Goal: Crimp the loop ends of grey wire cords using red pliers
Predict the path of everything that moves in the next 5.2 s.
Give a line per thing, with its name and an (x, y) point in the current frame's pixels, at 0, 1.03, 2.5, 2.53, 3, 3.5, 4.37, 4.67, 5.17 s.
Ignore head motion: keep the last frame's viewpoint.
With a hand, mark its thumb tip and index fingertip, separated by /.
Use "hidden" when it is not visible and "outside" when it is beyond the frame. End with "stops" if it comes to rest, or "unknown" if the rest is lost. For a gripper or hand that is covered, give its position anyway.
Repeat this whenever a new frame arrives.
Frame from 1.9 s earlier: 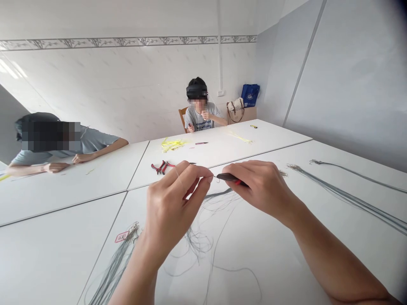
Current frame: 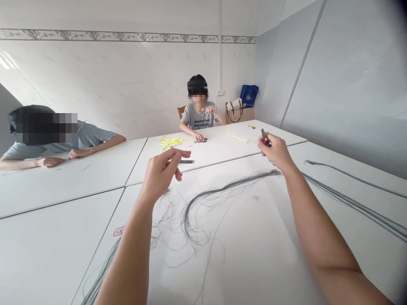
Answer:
red-handled pliers: (266, 139) (277, 162) (187, 183) (189, 183) (187, 185) (223, 175) (239, 158) (251, 145) (245, 152)
tangled bunch of grey wire cords: (167, 196) (167, 196) (161, 174) (161, 174) (163, 173) (161, 170) (158, 194) (153, 195) (153, 195)
thin grey wire cord with loop end: (259, 147) (276, 172) hidden hidden hidden hidden hidden hidden hidden
thin grey wire cord with loop end: hidden hidden hidden hidden hidden (214, 174) (223, 158) (229, 147) (227, 158)
left hand: (182, 154)/(188, 160) (165, 178)/(164, 190) (166, 168)/(165, 171) (166, 168)/(165, 170) (166, 168)/(166, 170) (157, 170)/(160, 172) (157, 185)/(158, 186) (222, 187)/(225, 166) (22, 139)/(33, 126)
right hand: (259, 143)/(259, 146) (278, 167)/(278, 166) (177, 177)/(181, 180) (178, 177)/(182, 179) (175, 179)/(179, 181) (215, 167)/(218, 172) unknown

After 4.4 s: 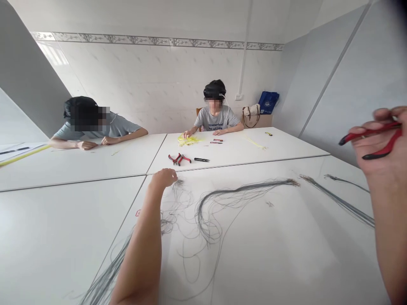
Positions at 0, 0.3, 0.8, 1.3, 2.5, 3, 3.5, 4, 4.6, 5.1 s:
red-handled pliers: (266, 158) (283, 146) (269, 154) (274, 150) (252, 161) (249, 167) (245, 167) (247, 169) stops
thin grey wire cord with loop end: (249, 156) (261, 145) (257, 155) (260, 153) (235, 161) stops
left hand: (177, 175)/(178, 176) (244, 184)/(246, 165) (117, 118)/(131, 110) (203, 159)/(208, 176) (227, 160)/(228, 166) (228, 160)/(229, 165) (226, 161)/(227, 168) (227, 162)/(227, 169) (227, 160)/(229, 166) (228, 163)/(228, 169)

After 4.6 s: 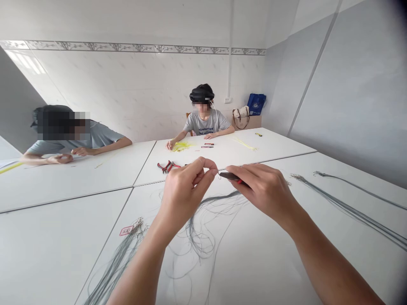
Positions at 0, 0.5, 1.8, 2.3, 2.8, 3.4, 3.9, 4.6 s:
red-handled pliers: (234, 178) (237, 176) (245, 173) (243, 172) (245, 176) (245, 176) (260, 150) (282, 176)
thin grey wire cord with loop end: (219, 172) (219, 173) (229, 174) (228, 174) (229, 175) (229, 177) (252, 154) (283, 182)
left hand: (211, 171)/(213, 177) (212, 173)/(213, 180) (218, 178)/(223, 180) (216, 180)/(222, 182) (218, 180)/(224, 183) (216, 181)/(223, 184) (200, 159)/(208, 169) (180, 185)/(184, 190)
right hand: (234, 178)/(229, 174) (233, 177)/(229, 175) (231, 175)/(234, 182) (229, 175)/(234, 182) (231, 177)/(235, 184) (231, 178)/(236, 185) (253, 154)/(254, 157) (285, 181)/(285, 180)

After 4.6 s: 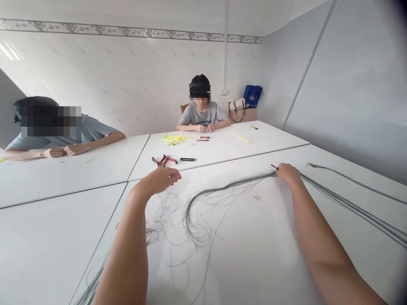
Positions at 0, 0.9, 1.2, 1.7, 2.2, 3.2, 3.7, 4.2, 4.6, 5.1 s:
red-handled pliers: (275, 168) (252, 152) (221, 164) (206, 164) (198, 179) hidden hidden (272, 150) (270, 138) (275, 134)
tangled bunch of grey wire cords: hidden (170, 167) (172, 164) (182, 167) (180, 165) (164, 168) (165, 184) (163, 193) stops
thin grey wire cord with loop end: hidden hidden hidden hidden (185, 174) hidden hidden (243, 156) (245, 144) (254, 139)
left hand: (175, 178)/(180, 183) (166, 164)/(166, 166) (176, 157)/(174, 160) (180, 162)/(185, 165) (179, 159)/(184, 162) (157, 160)/(166, 160) (164, 181)/(166, 181) (232, 184)/(247, 183) (78, 136)/(118, 128) (174, 154)/(182, 163)
right hand: (279, 172)/(279, 172) (250, 155)/(249, 156) (213, 168)/(215, 170) (196, 167)/(199, 170) (188, 173)/(189, 178) unknown

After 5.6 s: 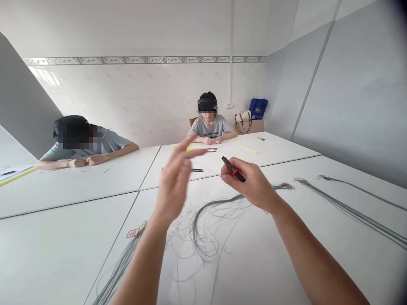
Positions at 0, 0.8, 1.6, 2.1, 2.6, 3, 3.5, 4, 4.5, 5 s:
red-handled pliers: (233, 170) (235, 167) (235, 178) (231, 178) (231, 178) (230, 180) (231, 180) (238, 178) (233, 173) (303, 145)
thin grey wire cord with loop end: (221, 175) (221, 174) (216, 177) (215, 178) (216, 178) (215, 178) (213, 178) (196, 164) (219, 175) (289, 151)
left hand: (192, 158)/(208, 154) (215, 175)/(218, 176) (209, 172)/(208, 179) (207, 174)/(208, 182) (207, 176)/(207, 183) (207, 176)/(208, 183) (205, 175)/(207, 181) (187, 162)/(189, 167) (212, 174)/(215, 178) (194, 172)/(196, 180)
right hand: (223, 175)/(228, 181) (220, 175)/(225, 176) (235, 178)/(230, 182) (237, 172)/(231, 177) (238, 172)/(234, 180) (238, 175)/(233, 180) (235, 176)/(231, 181) (234, 176)/(230, 181) (219, 173)/(223, 180) (295, 135)/(299, 143)

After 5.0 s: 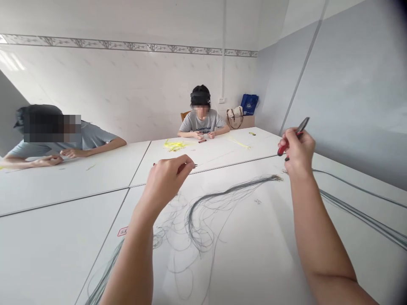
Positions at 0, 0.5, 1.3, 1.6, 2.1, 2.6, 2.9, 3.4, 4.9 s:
red-handled pliers: (293, 138) (278, 176) (269, 170) (223, 169) (198, 173) (198, 175) (199, 174) (197, 175) (208, 165)
tangled bunch of grey wire cords: hidden hidden (175, 185) (176, 174) (178, 173) (182, 175) (184, 179) (185, 180) (176, 174)
thin grey wire cord with loop end: (280, 144) (278, 179) hidden hidden hidden hidden hidden hidden hidden
left hand: (189, 165)/(191, 173) (191, 186)/(194, 192) (172, 185)/(172, 188) (173, 172)/(172, 175) (173, 170)/(171, 173) (178, 171)/(174, 176) (188, 179)/(186, 184) (189, 177)/(184, 185) (178, 169)/(174, 177)
right hand: (286, 129)/(289, 136) (278, 177)/(278, 178) (266, 171)/(265, 171) (217, 170)/(216, 171) (186, 180)/(190, 179) (188, 176)/(192, 179) (189, 175)/(193, 178) (194, 176)/(195, 179) (200, 171)/(202, 169)

